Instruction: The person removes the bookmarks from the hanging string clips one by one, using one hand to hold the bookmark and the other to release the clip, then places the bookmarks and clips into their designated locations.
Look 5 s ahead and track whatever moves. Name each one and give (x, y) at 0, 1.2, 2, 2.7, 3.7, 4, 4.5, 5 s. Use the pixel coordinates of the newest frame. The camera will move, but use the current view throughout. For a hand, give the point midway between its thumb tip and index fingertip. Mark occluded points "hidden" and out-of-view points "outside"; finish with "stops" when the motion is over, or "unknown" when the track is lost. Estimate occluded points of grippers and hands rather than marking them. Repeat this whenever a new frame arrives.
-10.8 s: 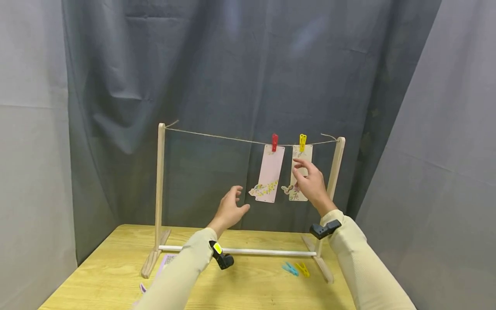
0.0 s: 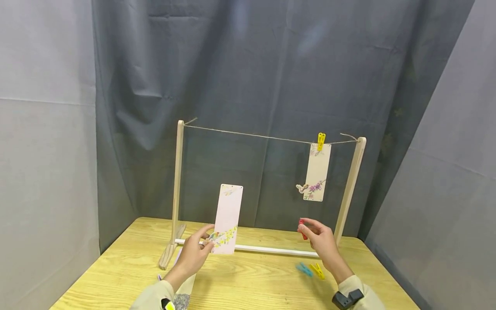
pink bookmark with yellow flowers: (227, 220) (208, 252) (201, 255) (198, 261) (191, 278) (190, 279) (188, 279) (185, 279)
red clothespin: (303, 229) (316, 271) (312, 275) (313, 279) stops
left hand: (224, 232) (204, 263) (197, 266) (193, 273) (190, 280) (188, 279) (184, 280) (182, 281)
right hand: (306, 220) (317, 267) (315, 271) stops

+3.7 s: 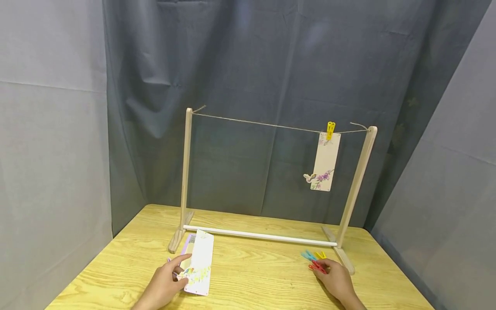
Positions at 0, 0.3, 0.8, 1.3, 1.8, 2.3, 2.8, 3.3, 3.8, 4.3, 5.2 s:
left hand: (199, 265) (197, 264) (193, 265) (191, 265) stops

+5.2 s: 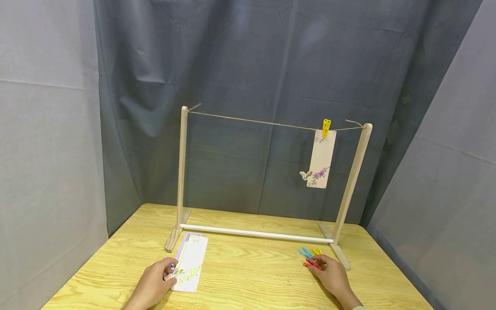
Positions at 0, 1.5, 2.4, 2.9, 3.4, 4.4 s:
left hand: (187, 268) (187, 268) (187, 263) (191, 262) (195, 260) (217, 227)
right hand: (316, 260) (316, 260) (315, 259) (317, 256) (317, 253) (338, 206)

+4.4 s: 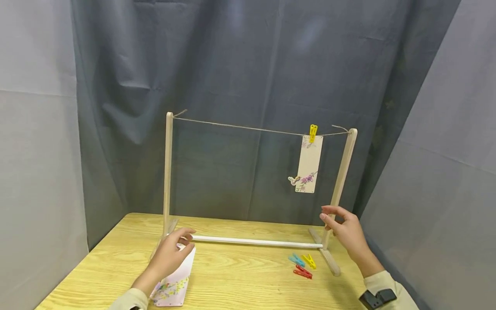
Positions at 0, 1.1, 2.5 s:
left hand: (205, 236) (242, 206) (290, 184)
right hand: (326, 210) (329, 178) (330, 127)

